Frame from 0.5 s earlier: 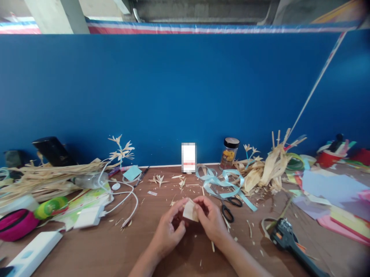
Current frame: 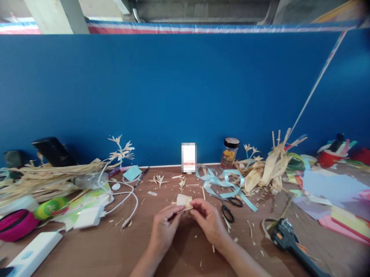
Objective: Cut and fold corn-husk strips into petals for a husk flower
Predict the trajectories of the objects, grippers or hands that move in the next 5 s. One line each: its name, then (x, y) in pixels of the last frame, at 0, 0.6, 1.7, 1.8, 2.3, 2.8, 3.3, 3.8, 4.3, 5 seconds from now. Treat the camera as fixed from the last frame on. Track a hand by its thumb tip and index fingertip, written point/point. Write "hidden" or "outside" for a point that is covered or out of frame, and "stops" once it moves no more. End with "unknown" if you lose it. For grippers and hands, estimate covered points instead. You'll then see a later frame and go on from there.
left hand: (183, 212)/(186, 208) (184, 213)/(186, 209) (184, 210)/(184, 209) (184, 210)/(183, 210) (183, 209)/(182, 207) (183, 209)/(181, 210) (183, 208)/(178, 203) (185, 209)/(180, 203) (185, 209)/(179, 203) (180, 205)/(179, 203)
right hand: (192, 211)/(190, 205) (192, 209)/(193, 208) (191, 207)/(193, 208) (192, 207)/(193, 208) (194, 205)/(195, 206) (193, 206)/(194, 207) (194, 205)/(199, 203) stops

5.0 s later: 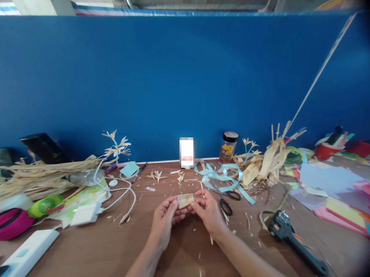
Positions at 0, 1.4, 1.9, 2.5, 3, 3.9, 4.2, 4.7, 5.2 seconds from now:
left hand: (178, 200)/(177, 198) (183, 205)/(180, 198) (184, 206)/(180, 198) (181, 204)/(180, 196) (185, 207)/(182, 197) (182, 206)/(178, 194) (182, 205)/(177, 192) (181, 206)/(179, 194) (185, 208)/(188, 205)

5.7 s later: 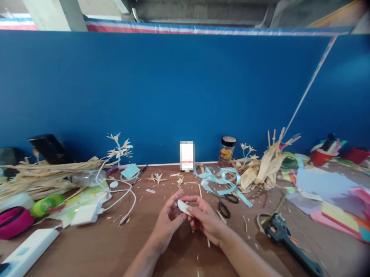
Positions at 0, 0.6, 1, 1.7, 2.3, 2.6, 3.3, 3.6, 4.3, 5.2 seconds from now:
pale corn-husk piece: (184, 207) (185, 213) (187, 212) (178, 204) (179, 205) (179, 204) (179, 204) (180, 205) hidden (166, 199)
black-handled scissors: (221, 200) (221, 200) (221, 200) (220, 203) (221, 205) (222, 206) (224, 204) (232, 215) (195, 211) (189, 223)
left hand: (187, 213)/(182, 191) (184, 212)/(187, 205) (191, 214)/(188, 204) (182, 207)/(182, 202) stops
right hand: (190, 206)/(189, 201) (191, 204)/(190, 202) (189, 207)/(189, 201) (230, 209)/(224, 204) (231, 210)/(224, 204) (231, 208)/(225, 202) (233, 208)/(227, 202) (237, 214)/(231, 200) (192, 223)/(191, 209) (195, 223)/(183, 229)

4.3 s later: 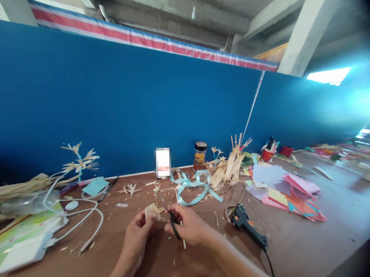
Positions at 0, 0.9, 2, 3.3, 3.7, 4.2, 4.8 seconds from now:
black-handled scissors: (171, 216) (156, 227) (157, 226) (159, 228) (159, 227) (161, 223) (187, 204)
right hand: (167, 229)/(167, 215) (169, 228)/(158, 237) (173, 226)/(161, 237) (169, 229)/(163, 237) (170, 228)/(163, 237) (170, 225)/(166, 229) (195, 209)/(193, 202)

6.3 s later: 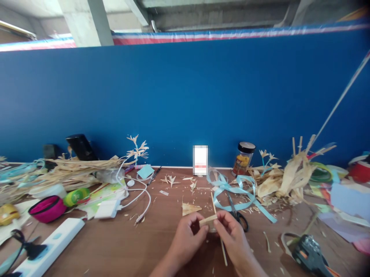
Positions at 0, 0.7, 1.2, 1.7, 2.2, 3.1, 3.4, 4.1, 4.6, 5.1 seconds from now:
pale corn-husk piece: (208, 222) (208, 231) (209, 234) (209, 235) (208, 233) (212, 230) (212, 231) (211, 231) (210, 228) (209, 231)
narrow corn-husk strip: hidden hidden hidden hidden hidden (172, 203) (177, 209) (176, 211) stops
left hand: (207, 225)/(207, 225) (205, 224)/(209, 219) (205, 223)/(209, 226) (206, 223)/(210, 226) (204, 220)/(208, 224) (174, 199)/(174, 198) (178, 204)/(178, 201) (184, 205)/(186, 200) (206, 222)/(207, 226) (207, 222)/(206, 231)
right hand: (213, 220)/(214, 222) (212, 224)/(209, 225) (211, 223)/(210, 229) (213, 222)/(211, 227) (213, 221)/(212, 228) (216, 219)/(215, 224) (216, 219)/(214, 224) (216, 220)/(213, 223) (215, 220)/(214, 220) (213, 223)/(211, 223)

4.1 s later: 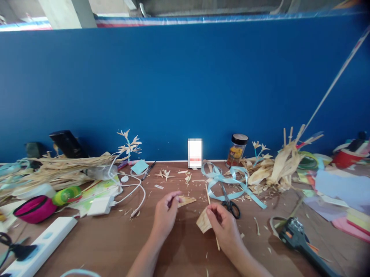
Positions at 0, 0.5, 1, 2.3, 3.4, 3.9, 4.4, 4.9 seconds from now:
pale corn-husk piece: (205, 221) (204, 217) (203, 221) (198, 211) (201, 212) stops
left hand: (178, 197)/(181, 193) (200, 212)/(200, 216) (200, 212)/(200, 221) (199, 210)/(195, 212) (204, 216)/(201, 220) (202, 213)/(204, 221) (205, 218)/(200, 225) (204, 216)/(200, 224)

